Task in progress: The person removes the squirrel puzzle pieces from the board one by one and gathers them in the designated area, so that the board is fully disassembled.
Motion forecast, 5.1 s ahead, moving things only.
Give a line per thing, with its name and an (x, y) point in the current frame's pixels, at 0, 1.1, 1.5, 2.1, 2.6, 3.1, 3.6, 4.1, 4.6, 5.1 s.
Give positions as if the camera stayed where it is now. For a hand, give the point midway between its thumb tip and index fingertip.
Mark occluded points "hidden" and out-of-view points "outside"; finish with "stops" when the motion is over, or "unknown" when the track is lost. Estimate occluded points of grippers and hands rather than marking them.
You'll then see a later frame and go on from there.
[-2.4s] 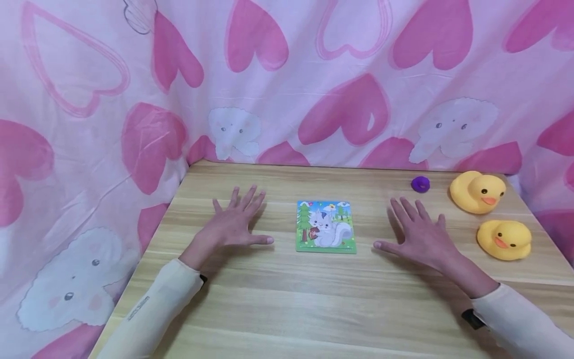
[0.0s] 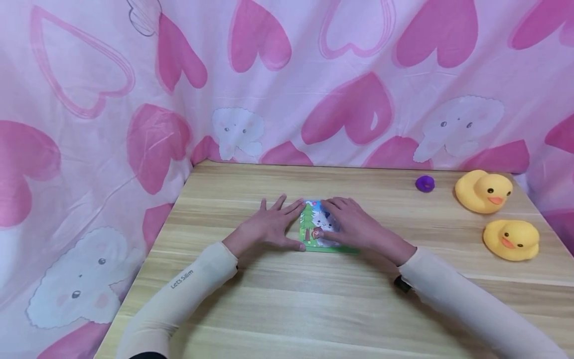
green treetop corner puzzle piece: (311, 208) (311, 208) (312, 208) (312, 208) (313, 208) (314, 205) (326, 200) (359, 201) (371, 207) (371, 207)
right hand: (321, 220) (312, 217) (312, 218) (312, 214) (314, 211) (316, 208) (328, 202) (363, 201) (375, 207) (371, 206)

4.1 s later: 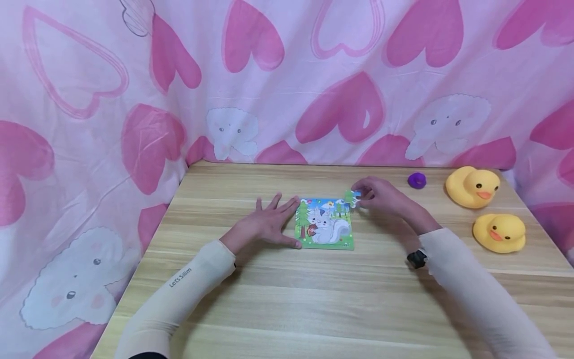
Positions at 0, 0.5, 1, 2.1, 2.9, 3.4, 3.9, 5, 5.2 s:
green treetop corner puzzle piece: (352, 198) (365, 204) (364, 204) hidden hidden hidden (364, 204) stops
blue sky middle puzzle piece: (323, 207) (323, 207) (323, 207) (323, 207) (323, 207) (322, 205) (322, 202) (376, 199) (381, 202)
right hand: (356, 198) (368, 205) (364, 203) (324, 213) (323, 212) (323, 209) (324, 205) (382, 201) (388, 204)

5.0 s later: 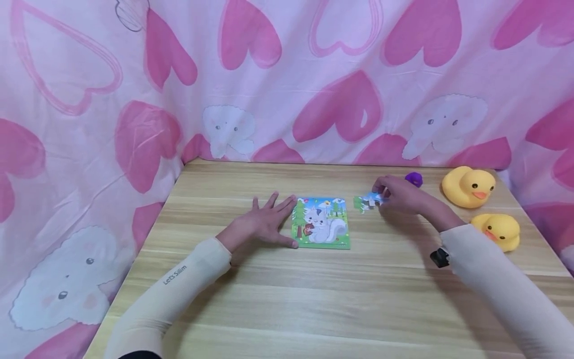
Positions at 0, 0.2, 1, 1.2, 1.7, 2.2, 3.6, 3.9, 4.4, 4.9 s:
right hand: (379, 201) (384, 204) (376, 203) (367, 202) (345, 207) (337, 212) (335, 210) (336, 211) (337, 209) (348, 206)

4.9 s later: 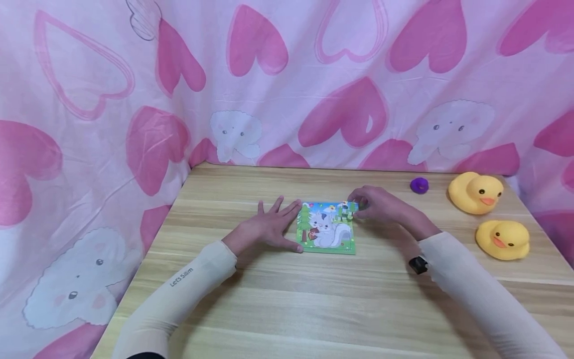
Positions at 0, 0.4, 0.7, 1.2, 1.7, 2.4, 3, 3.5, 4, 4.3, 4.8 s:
small trees corner puzzle piece: (351, 208) (368, 206) (388, 204) (407, 211) stops
right hand: (354, 210) (373, 207) (393, 206) (413, 211) (414, 213) (373, 210) (332, 220) (312, 233) (307, 228) stops

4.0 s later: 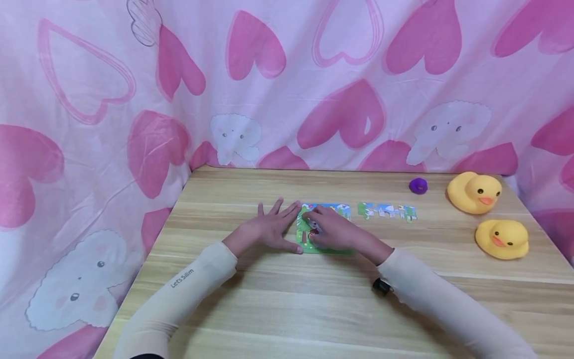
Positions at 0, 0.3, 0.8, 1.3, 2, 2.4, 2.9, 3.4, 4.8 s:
green tree edge puzzle piece: (308, 227) (309, 225) (309, 221) (310, 222) (332, 223) (361, 222) (367, 225) stops
right hand: (306, 229) (306, 230) (306, 228) (305, 229) (333, 225) (362, 225) (369, 228) (361, 226) (324, 224)

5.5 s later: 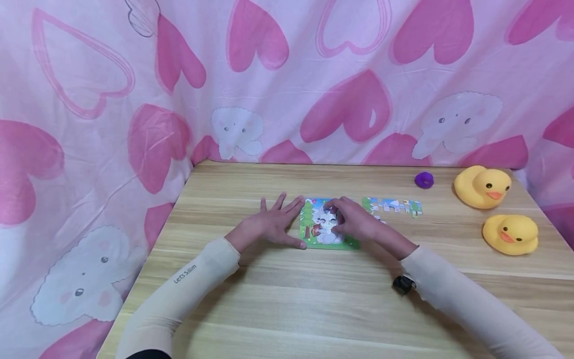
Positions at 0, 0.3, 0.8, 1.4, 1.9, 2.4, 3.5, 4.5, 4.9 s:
squirrel face puzzle piece: (329, 221) (329, 220) (337, 216) (374, 221) (393, 224) (396, 224) hidden hidden (398, 232)
right hand: (329, 220) (329, 219) (341, 215) (376, 219) (395, 223) (398, 223) (351, 226) (343, 225) (343, 224)

